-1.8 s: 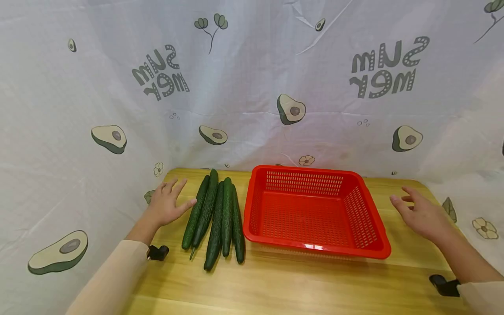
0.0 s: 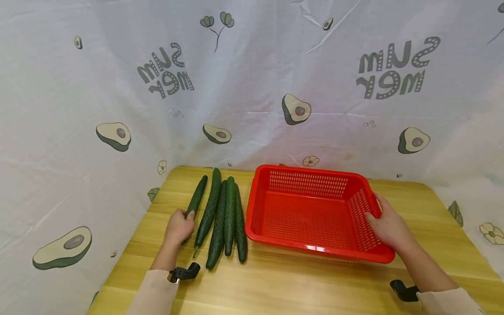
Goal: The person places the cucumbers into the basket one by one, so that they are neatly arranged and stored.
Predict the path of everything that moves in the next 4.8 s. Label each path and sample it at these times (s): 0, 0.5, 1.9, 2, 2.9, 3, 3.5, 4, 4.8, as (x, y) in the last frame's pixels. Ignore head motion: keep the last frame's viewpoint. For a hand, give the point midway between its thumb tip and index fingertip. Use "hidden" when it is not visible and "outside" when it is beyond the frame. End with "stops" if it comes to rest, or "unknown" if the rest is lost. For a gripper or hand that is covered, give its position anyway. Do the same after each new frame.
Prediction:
slender dark green cucumber: (194, 207) (188, 200) (262, 199) (268, 200) (304, 236) (305, 240) (310, 243) (308, 247) (305, 246)
left hand: (197, 213) (193, 209) (253, 211) (257, 212) (296, 237) (298, 239) (302, 244) (297, 246) (299, 228)

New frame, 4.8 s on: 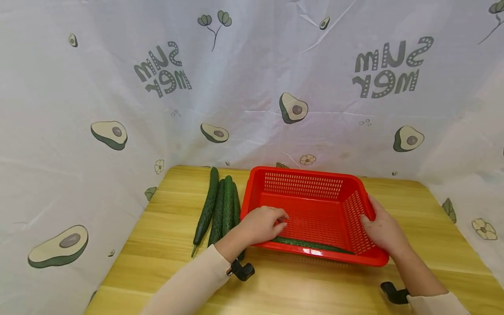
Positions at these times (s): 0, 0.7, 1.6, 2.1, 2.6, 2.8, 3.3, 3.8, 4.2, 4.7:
long curved cucumber with stem: (208, 206) (208, 206) (208, 203) (206, 203) (206, 201) (207, 201) (205, 197) (208, 188) (220, 179) (239, 181)
left hand: (296, 225) (226, 206) (211, 221) (207, 217) (207, 216) (208, 216) (204, 213) (206, 207) (212, 207) (223, 209)

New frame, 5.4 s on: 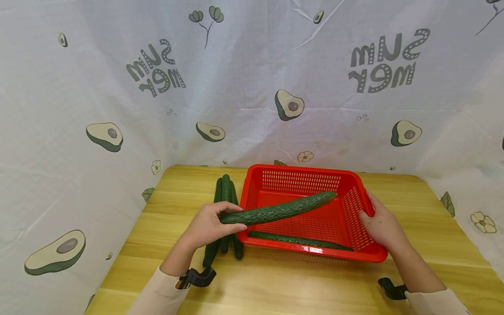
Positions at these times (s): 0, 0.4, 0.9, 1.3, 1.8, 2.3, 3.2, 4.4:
long curved cucumber with stem: (277, 212) (294, 225) (305, 235) (301, 234) (296, 227) stops
left hand: (253, 222) (272, 227) (284, 231) (281, 231) (283, 225) (281, 223) (271, 213) (237, 208)

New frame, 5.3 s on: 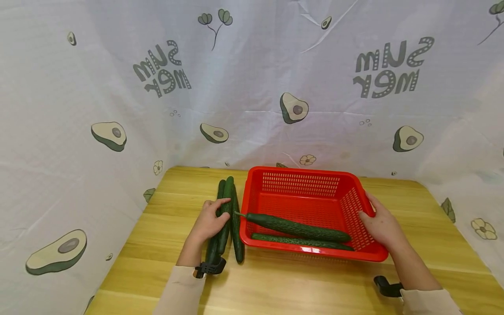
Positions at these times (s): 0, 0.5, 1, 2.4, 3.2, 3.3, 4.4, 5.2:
thick dark green cucumber: (216, 226) (216, 226) (212, 222) (197, 198) (227, 179) (235, 182) (307, 211) (306, 215)
smooth lighter green cucumber: (226, 215) (214, 219) stops
left hand: (237, 207) (227, 209) (219, 217) (206, 200) (223, 196) (227, 198) (302, 212) (305, 215)

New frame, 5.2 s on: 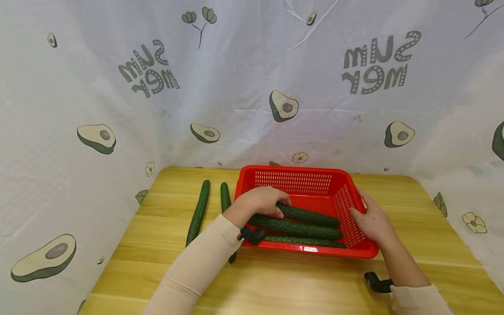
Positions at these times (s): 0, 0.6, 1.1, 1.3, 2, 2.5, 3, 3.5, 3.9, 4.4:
left hand: (296, 214) (288, 213) (287, 212) (287, 211) (264, 202) (216, 203) (205, 219) (214, 220) (209, 215) (205, 210)

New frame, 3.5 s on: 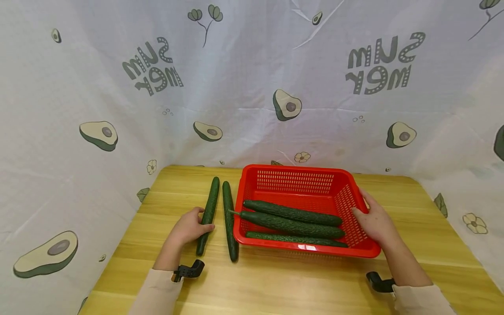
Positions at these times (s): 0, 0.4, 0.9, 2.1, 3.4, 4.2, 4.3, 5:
smooth lighter green cucumber: (208, 215) (204, 213) (203, 205) (272, 177) (300, 199) (298, 205) stops
left hand: (216, 219) (211, 214) (208, 209) (267, 185) (304, 199) (297, 202) (296, 202) (287, 200)

